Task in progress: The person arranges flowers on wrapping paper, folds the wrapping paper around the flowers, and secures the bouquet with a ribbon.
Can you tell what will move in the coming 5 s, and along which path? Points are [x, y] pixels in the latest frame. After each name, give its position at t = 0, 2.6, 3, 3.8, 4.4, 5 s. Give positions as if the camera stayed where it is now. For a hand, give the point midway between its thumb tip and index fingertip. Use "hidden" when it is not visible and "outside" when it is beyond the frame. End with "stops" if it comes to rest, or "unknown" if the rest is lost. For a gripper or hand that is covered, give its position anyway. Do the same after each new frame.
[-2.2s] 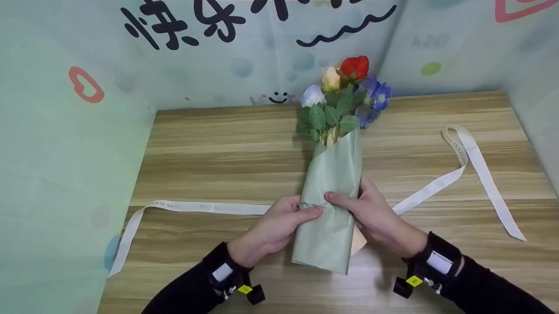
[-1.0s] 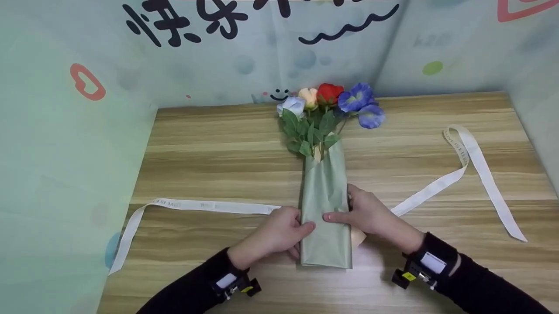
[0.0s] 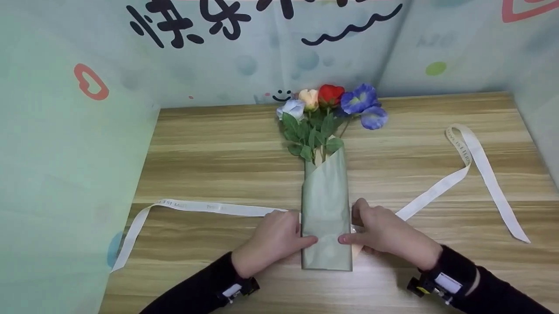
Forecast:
white printed ribbon: [403, 215] [362, 227] stops
left hand: [307, 233] [181, 176] [208, 183] [241, 187] [251, 157] [238, 151]
right hand: [344, 223] [511, 169] [445, 189] [433, 189] stops

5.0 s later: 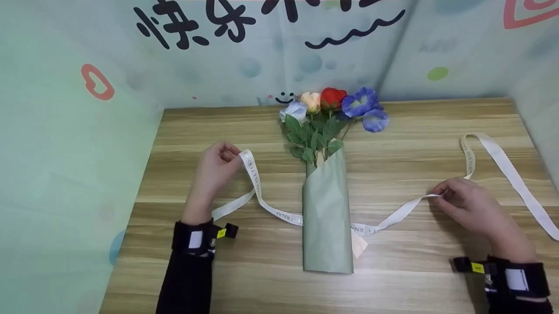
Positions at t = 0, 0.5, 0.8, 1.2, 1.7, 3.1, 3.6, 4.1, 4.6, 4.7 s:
white printed ribbon: [362, 229] [362, 230] [362, 230] [359, 226] [360, 228] [361, 227] [359, 225] [359, 223] [352, 217] [353, 216]
left hand: [241, 152] [277, 153] [293, 160] [300, 163] [312, 178] [320, 182] [336, 188] [338, 193] [333, 189] [333, 188]
right hand: [432, 192] [431, 184] [417, 175] [382, 170] [365, 174] [358, 164] [345, 164] [330, 176] [340, 187] [339, 191]

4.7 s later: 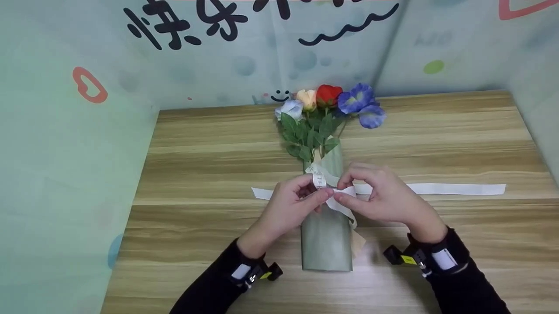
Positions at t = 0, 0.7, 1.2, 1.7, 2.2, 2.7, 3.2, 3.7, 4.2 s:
white printed ribbon: [349, 215] [332, 194] [332, 194] [330, 191] [333, 183] [332, 184] [332, 186] [335, 178] [333, 178]
left hand: [329, 186] [327, 181] [325, 178] [324, 177] [324, 201] [316, 197] [323, 197] [313, 191] [296, 172]
right hand: [336, 190] [333, 185] [332, 185] [335, 184] [338, 178] [341, 179] [340, 178] [345, 174] [348, 175]

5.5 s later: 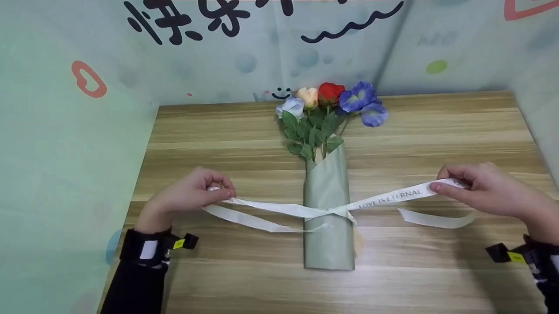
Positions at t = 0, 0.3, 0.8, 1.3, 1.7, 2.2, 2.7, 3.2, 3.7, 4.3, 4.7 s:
flower bouquet wrapped in green paper: [326, 178] [330, 177] [332, 177] [334, 176] stops
left hand: [232, 190] [213, 186] [209, 207] [196, 217] [191, 214] [188, 214] [210, 201] [290, 206] [298, 214] [291, 213] [290, 213]
right hand: [435, 185] [452, 186] [459, 200] [473, 204] [486, 208] [492, 205] [466, 199] [377, 194] [368, 209] [374, 211] [373, 210]

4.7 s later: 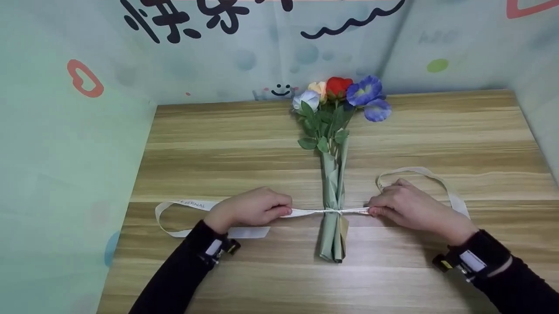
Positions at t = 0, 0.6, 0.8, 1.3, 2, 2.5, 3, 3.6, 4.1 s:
left hand: [285, 208] [273, 200] [249, 193] [247, 161] [267, 113] [287, 129] [298, 148] [313, 157] [325, 158]
right hand: [369, 208] [379, 198] [386, 187] [396, 167] [397, 166] [394, 167] [388, 166] [380, 168] [367, 161]

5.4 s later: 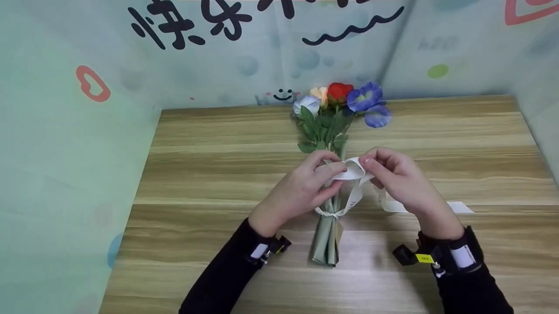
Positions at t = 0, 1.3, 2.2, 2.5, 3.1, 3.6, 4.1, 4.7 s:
white printed ribbon: [330, 214] [335, 215] [332, 212] [331, 203] [326, 196] [338, 201] [323, 199] [332, 202]
left hand: [342, 167] [348, 167] [344, 180] [308, 140] [248, 118] [337, 197] [360, 241] [320, 206]
right hand: [359, 159] [352, 159] [353, 174] [362, 166] [369, 163] [358, 161] [354, 165] [352, 171]

